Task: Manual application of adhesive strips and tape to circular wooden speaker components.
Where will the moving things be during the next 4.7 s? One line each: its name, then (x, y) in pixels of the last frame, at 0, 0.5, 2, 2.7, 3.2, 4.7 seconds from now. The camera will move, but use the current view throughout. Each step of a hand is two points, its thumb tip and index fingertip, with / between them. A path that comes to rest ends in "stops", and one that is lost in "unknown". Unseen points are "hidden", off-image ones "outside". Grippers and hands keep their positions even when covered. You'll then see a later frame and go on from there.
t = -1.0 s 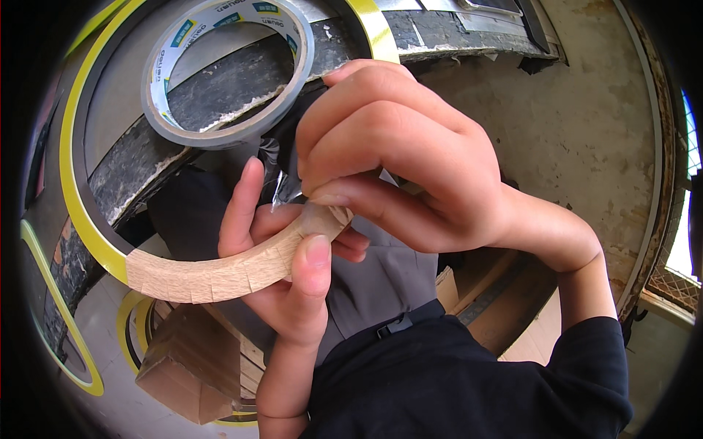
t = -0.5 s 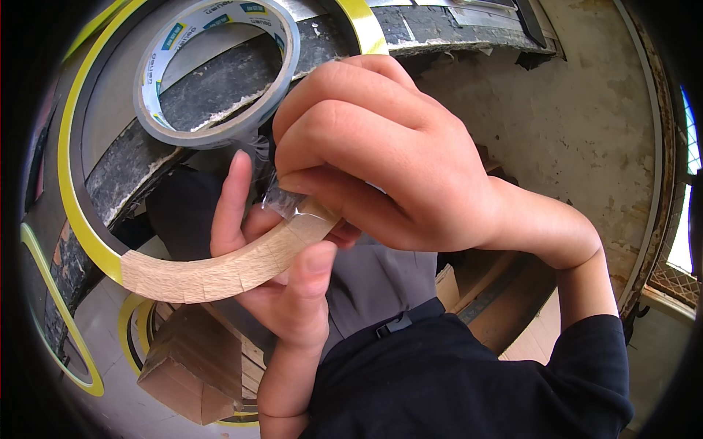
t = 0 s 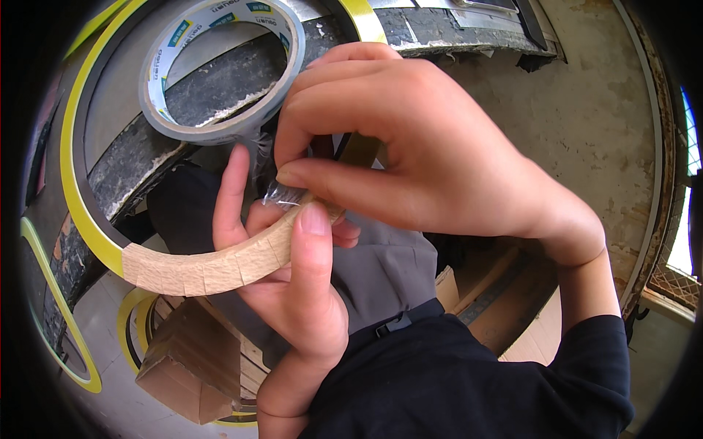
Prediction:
yellow ring with wood veneer section: (214, 273) (213, 275) (220, 273) (232, 276) (242, 290) (247, 269)
roll of clear tape: (223, 66) (223, 66) (223, 66) (355, 21) (486, 275) (456, 247)
left hand: (307, 210)/(241, 156) (303, 214)/(233, 165) (302, 220)/(259, 196) (326, 232)/(280, 199) (350, 239)/(293, 216) (367, 217)/(311, 189)
right hand: (310, 169)/(321, 160) (318, 182)/(315, 174) (272, 22)/outside unknown

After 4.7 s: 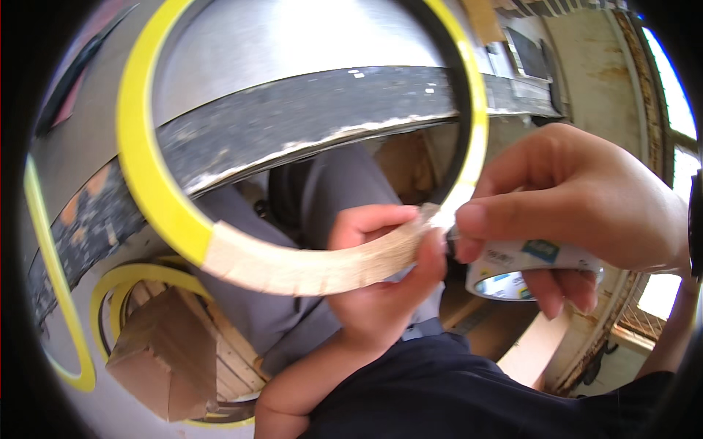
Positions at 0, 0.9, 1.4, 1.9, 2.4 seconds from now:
yellow ring with wood veneer section: (316, 273) (330, 298) (349, 282) (305, 262) (303, 218)
roll of clear tape: (529, 267) (515, 294) (464, 296) (432, 281) (541, 134)
left hand: (441, 240)/(405, 209) (427, 273)/(420, 216) (428, 276)/(403, 221) (378, 251)/(336, 197) (363, 210)/(335, 175)
right hand: (482, 223)/(491, 261) (476, 259)/(482, 293) (456, 274)/(447, 287) (617, 271)/(588, 279) (592, 89)/(559, 115)

